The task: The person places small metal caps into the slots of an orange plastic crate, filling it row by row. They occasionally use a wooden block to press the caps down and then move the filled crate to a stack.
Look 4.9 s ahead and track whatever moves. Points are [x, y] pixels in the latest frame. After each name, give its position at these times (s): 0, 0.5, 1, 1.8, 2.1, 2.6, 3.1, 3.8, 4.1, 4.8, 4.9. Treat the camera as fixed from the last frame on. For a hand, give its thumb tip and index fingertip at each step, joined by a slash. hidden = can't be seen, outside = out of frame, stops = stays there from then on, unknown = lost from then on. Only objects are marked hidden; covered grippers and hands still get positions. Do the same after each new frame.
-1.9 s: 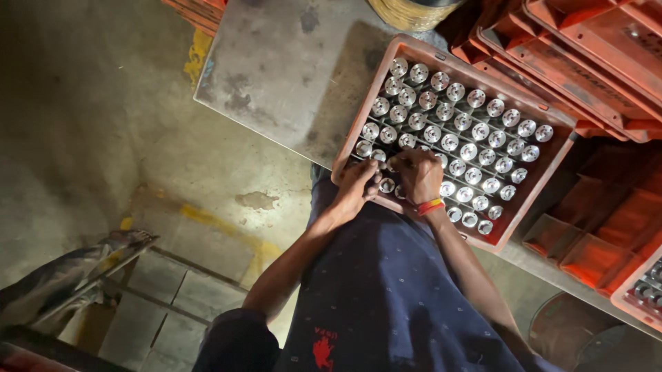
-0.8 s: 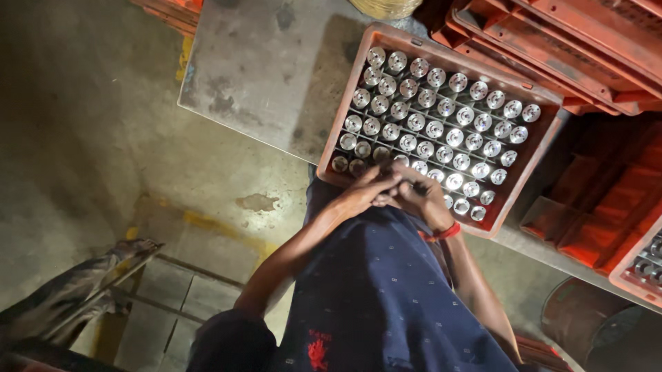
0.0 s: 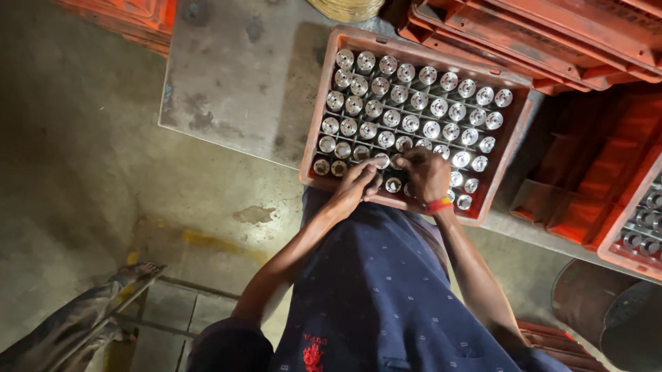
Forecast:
grey-rimmed bucket of metal caps: hidden hidden hidden hidden hidden outside outside outside outside [249, 70] [254, 79]
handful of small metal caps: [371, 182] [379, 191] [376, 182] [384, 172] hidden hidden hidden hidden hidden hidden hidden
left hand: [373, 168]/[386, 161] [387, 174]/[389, 175] [387, 168]/[394, 172] [359, 143]/[401, 145] [379, 144]/[416, 151] [357, 163]/[383, 164] [353, 196]/[359, 187] outside outside [310, 109]/[298, 86] [278, 100]/[267, 88]
right hand: [401, 158]/[408, 153] [419, 177]/[424, 168] [417, 161]/[424, 156] [437, 163]/[439, 157] [411, 185]/[413, 171] [445, 179]/[443, 172] [476, 159]/[476, 152] [476, 152]/[477, 141] [478, 145]/[477, 136] [469, 146]/[469, 142] [476, 156]/[475, 151]

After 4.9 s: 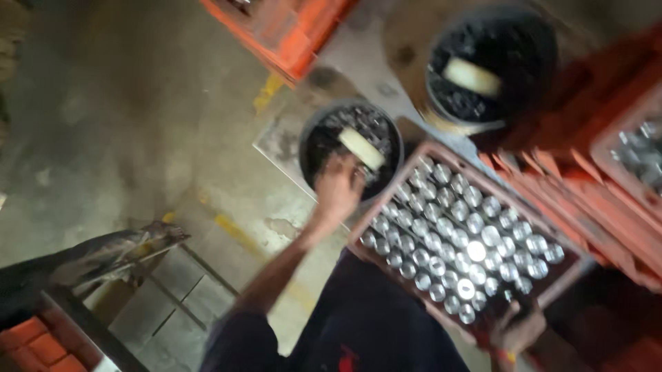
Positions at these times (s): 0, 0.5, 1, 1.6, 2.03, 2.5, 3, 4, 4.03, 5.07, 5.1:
handful of small metal caps: hidden hidden hidden hidden hidden hidden hidden [375, 136] [373, 133] [434, 298] [431, 290]
left hand: [362, 173]/[357, 159] [352, 162]/[351, 146] [386, 131]/[385, 126] [402, 108]/[400, 96] [475, 79]/[475, 67] [395, 132]/[384, 114] [386, 127]/[377, 106] [394, 127]/[385, 125] [387, 122]/[381, 124] [451, 281]/[443, 296] [446, 273]/[439, 289]
right hand: [518, 298]/[520, 289] [499, 292]/[510, 287] [497, 283]/[509, 277] [508, 288]/[518, 284] [510, 290]/[525, 284] [511, 287]/[525, 282] [510, 289]/[525, 285] [510, 292]/[522, 288] [509, 292]/[523, 287] [483, 310]/[490, 307] [490, 308]/[497, 306]

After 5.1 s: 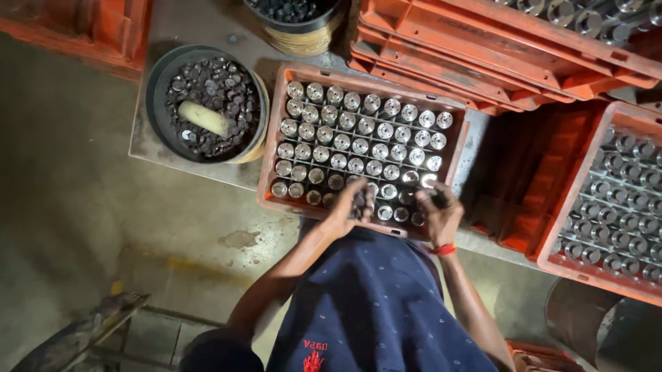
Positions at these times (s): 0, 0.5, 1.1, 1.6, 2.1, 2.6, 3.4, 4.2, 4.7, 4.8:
handful of small metal caps: [361, 204] [365, 200] [373, 212] [379, 209] [371, 203] [378, 206] [351, 196] [336, 195] [335, 193] [330, 193]
left hand: [366, 181]/[368, 199] [368, 180]/[371, 194] [376, 195]/[384, 207] [390, 194]/[398, 188] [374, 185]/[381, 190] [385, 190]/[392, 187] [355, 178]/[363, 178] [337, 176]/[344, 180] [334, 172]/[345, 179] [325, 172]/[337, 179]
right hand: [418, 194]/[423, 189] [410, 171]/[412, 166] [436, 201]/[441, 195] [437, 177]/[441, 173] [426, 212]/[429, 208] [432, 193]/[434, 188] [403, 161]/[407, 159] [381, 160]/[386, 157] [375, 174]/[377, 169] [376, 168]/[381, 163]

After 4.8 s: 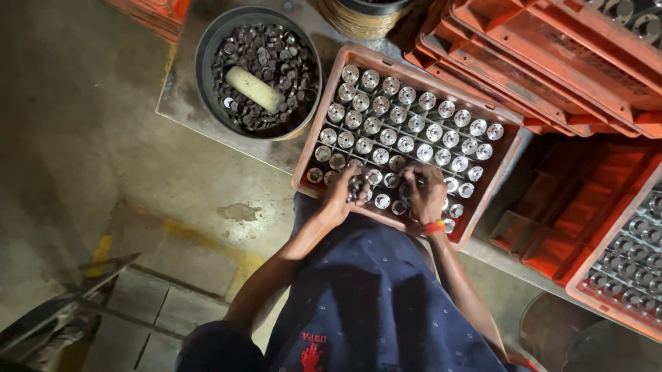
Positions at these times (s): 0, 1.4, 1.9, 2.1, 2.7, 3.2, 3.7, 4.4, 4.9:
handful of small metal caps: [357, 188] [353, 184] [340, 182] [339, 182] [327, 179] [331, 186] [322, 178] [323, 170] [329, 161]
left hand: [356, 166]/[366, 175] [359, 168]/[367, 159] [338, 165]/[347, 166] [342, 164]/[352, 163] [320, 163]/[331, 165] [329, 166]/[332, 153] [315, 160]/[322, 149] [314, 155]/[324, 161] [330, 151]/[333, 138]
right hand: [406, 171]/[412, 166] [391, 156]/[400, 148] [374, 143]/[376, 140] [371, 140]/[375, 135] [362, 141]/[363, 136] [343, 176]/[334, 164] [350, 131]/[345, 123] [351, 113]/[353, 111] [340, 156]/[335, 155]

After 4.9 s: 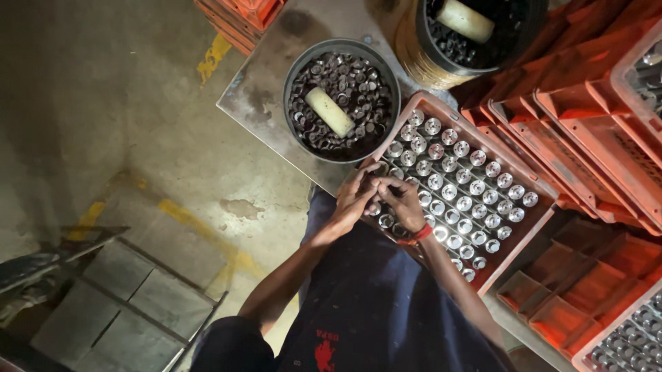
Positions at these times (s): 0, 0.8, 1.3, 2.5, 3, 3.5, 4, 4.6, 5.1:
handful of small metal caps: [369, 190] [366, 189] [358, 182] [364, 192] [366, 190] hidden hidden hidden hidden
left hand: [374, 182]/[378, 170] [371, 180]/[377, 169] [339, 164]/[378, 163] [346, 170]/[386, 170] [347, 170]/[385, 169] [361, 178]/[391, 179] [363, 120]/[366, 110] [376, 74]/[368, 75] [379, 98]/[372, 80]
right hand: [380, 188]/[375, 185] [397, 165]/[393, 162] [417, 125]/[422, 121] [426, 167]/[433, 160] [412, 151]/[415, 147] [420, 172]/[425, 159] [429, 136]/[433, 136] [450, 212]/[452, 208] [458, 219]/[461, 215]

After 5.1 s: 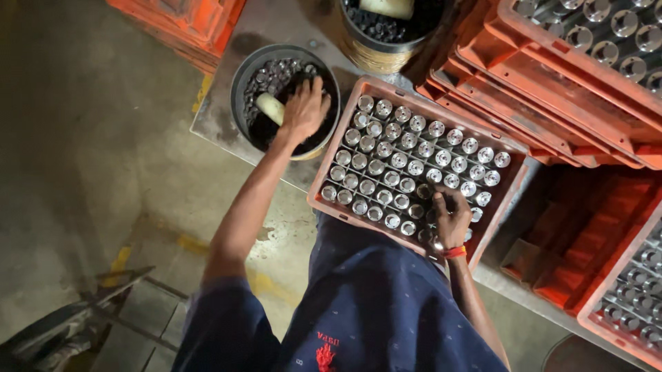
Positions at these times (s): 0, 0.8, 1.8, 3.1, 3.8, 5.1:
handful of small metal caps: [312, 91] [327, 140] [345, 194] [365, 199] [363, 200] [386, 215]
left hand: [331, 91]/[321, 76] [332, 116]/[334, 123] [345, 181]/[341, 165] [365, 183]/[375, 181] [364, 181]/[371, 189] [391, 199]/[400, 202]
right hand: [437, 194]/[440, 190] [421, 197]/[423, 188] [390, 102]/[397, 99] [387, 173]/[386, 165] [404, 151]/[407, 147] [436, 190]/[438, 183]

